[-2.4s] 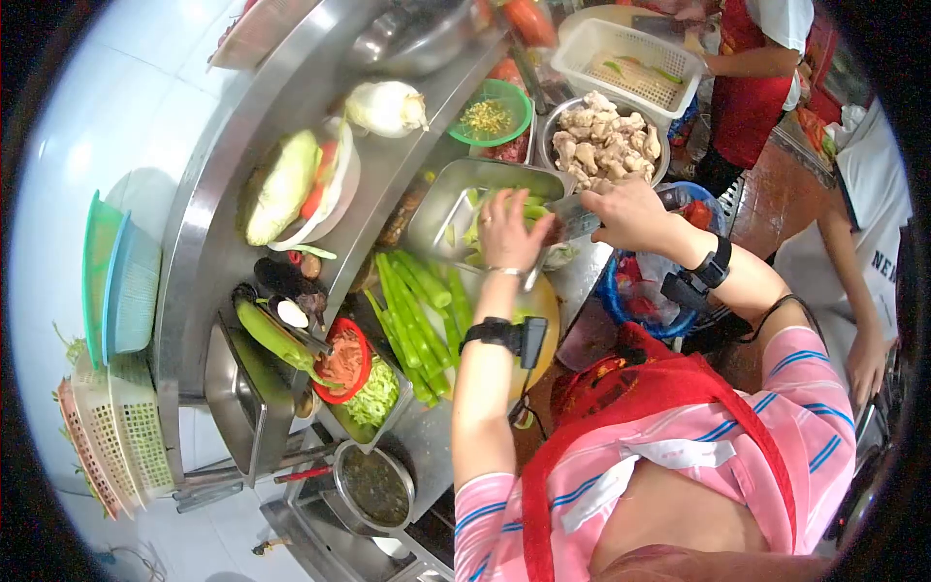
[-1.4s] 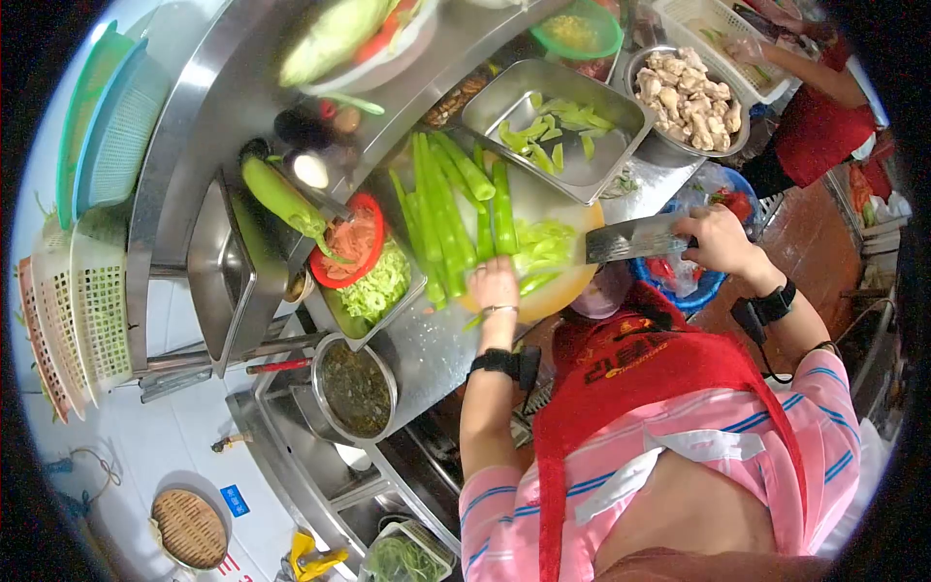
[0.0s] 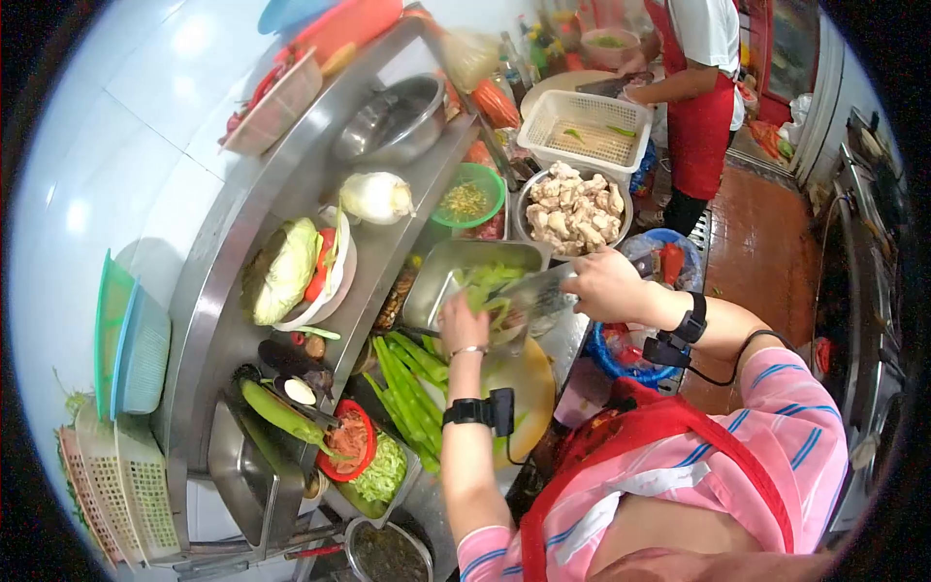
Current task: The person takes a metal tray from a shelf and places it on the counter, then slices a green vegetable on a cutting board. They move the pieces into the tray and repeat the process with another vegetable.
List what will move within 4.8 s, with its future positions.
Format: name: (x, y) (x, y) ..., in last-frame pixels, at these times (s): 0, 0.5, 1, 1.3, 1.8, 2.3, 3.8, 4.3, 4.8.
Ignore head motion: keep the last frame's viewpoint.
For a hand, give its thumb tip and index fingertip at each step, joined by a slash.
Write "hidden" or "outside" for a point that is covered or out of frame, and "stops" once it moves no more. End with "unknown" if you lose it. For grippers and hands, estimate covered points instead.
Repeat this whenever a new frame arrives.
steel cleaver: (532, 300) (532, 324) (531, 384) (533, 381) (527, 381) (526, 381) (507, 404) stops
short peeled celtuce stalk: hidden hidden (458, 373) (445, 392) (448, 399) (404, 407) (387, 401) stops
bunch of celtuce slices: (495, 288) (476, 299) hidden hidden hidden hidden hidden hidden hidden
left hand: (482, 316)/(464, 292) (449, 377)/(434, 374) (482, 405)/(460, 402) (447, 421)/(430, 413) (437, 426)/(419, 415) (409, 432)/(388, 432) (505, 430)/(500, 426) stops
right hand: (582, 309)/(576, 294) (605, 325)/(596, 308) (577, 375)/(584, 369) (581, 377)/(583, 368) (578, 378)/(581, 367) (575, 379)/(579, 368) (554, 384)/(558, 375) stops

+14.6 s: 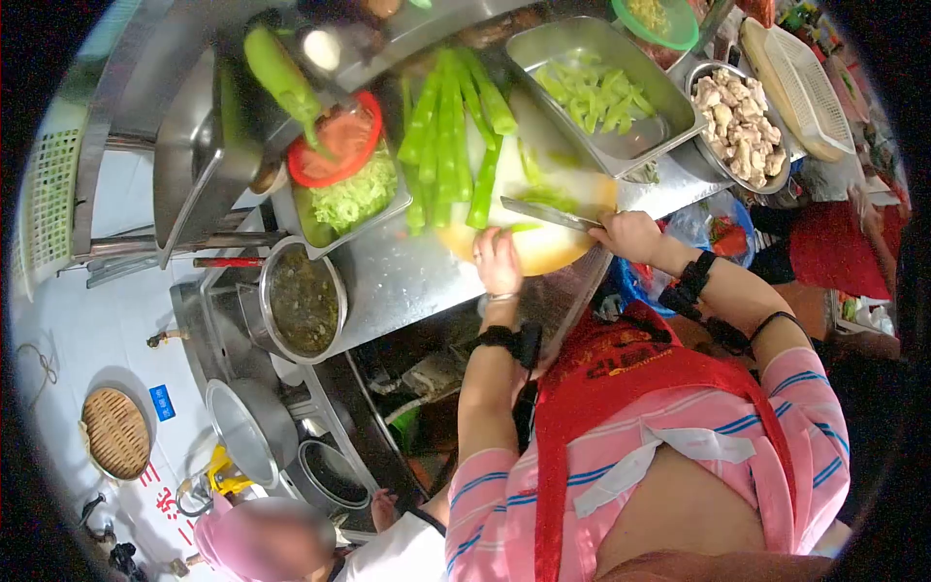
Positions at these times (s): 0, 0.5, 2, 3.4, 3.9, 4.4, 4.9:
steel cleaver: (545, 214) (548, 218) (540, 228) (537, 229) (525, 227) (529, 236) (537, 247)
left hand: (510, 240)/(505, 233) (514, 235)/(510, 229) (514, 238)/(511, 232) (506, 248)/(499, 243) (493, 247)/(487, 245) (502, 245)/(498, 242) (481, 228)/(465, 221)
right hand: (593, 234)/(613, 228) (598, 235)/(615, 229) (591, 242)/(607, 233) (589, 253)/(607, 248) (580, 259)/(591, 245) (583, 260)/(595, 248) (590, 263)/(604, 252)

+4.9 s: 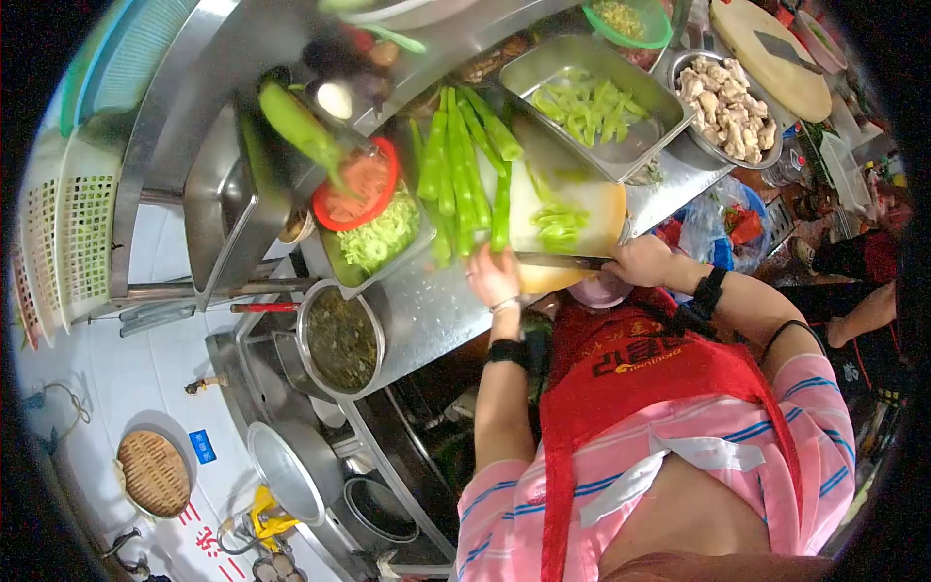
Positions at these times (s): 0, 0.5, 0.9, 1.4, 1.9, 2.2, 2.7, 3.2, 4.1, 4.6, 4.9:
steel cleaver: (557, 260) (568, 219) (568, 217) (569, 214) (573, 220) (643, 213) (587, 213) (671, 131) (581, 233) (537, 248) (532, 250)
long peeled celtuce stalk: (502, 204) (496, 207) (463, 229) (511, 249) (522, 241) (522, 241) (522, 241) (522, 241) (503, 260) (493, 262) (490, 262)
bunch of celtuce slices: (560, 224) (564, 200) (574, 197) (574, 197) (574, 197) (574, 197) (573, 196) (645, 109) (602, 110) hidden hidden
left hand: (503, 251)/(487, 247) (490, 256)/(466, 249) (396, 280)/(365, 291) (580, 261)/(573, 245) (536, 243)/(519, 221) (566, 229)/(559, 187) (555, 209)/(542, 179) (655, 114)/(637, 76) (493, 272)/(489, 254) stops
right hand: (608, 268)/(621, 256) (623, 240)/(631, 233) (618, 239)/(628, 234) (613, 239)/(629, 233) (636, 244)/(639, 231) (698, 244)/(694, 217) (632, 243)/(624, 221) (710, 174)/(704, 148) (651, 242)/(651, 233) (607, 246)/(610, 235) (598, 244)/(599, 231)

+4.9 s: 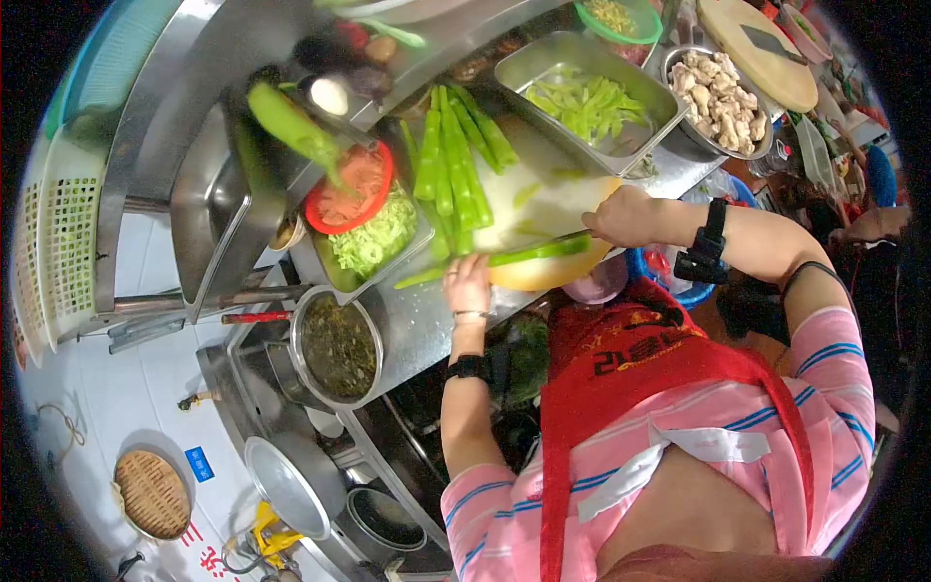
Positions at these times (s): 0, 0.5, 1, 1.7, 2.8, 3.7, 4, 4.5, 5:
steel cleaver: (535, 246) (561, 240) (547, 252) (558, 227) (571, 222) (566, 229) stops
long peeled celtuce stalk: (492, 260) (491, 259) (509, 256) (508, 280) (496, 268) stops
left hand: (486, 270)/(484, 256) (541, 213)/(538, 196) (497, 240)/(500, 227) (536, 286)/(532, 263) (551, 258)/(540, 241) stops
right hand: (602, 238)/(602, 224) (603, 242)/(602, 228) (611, 245)/(602, 233) (615, 228)/(619, 220) (635, 237)/(636, 230) (621, 241)/(627, 232) stops

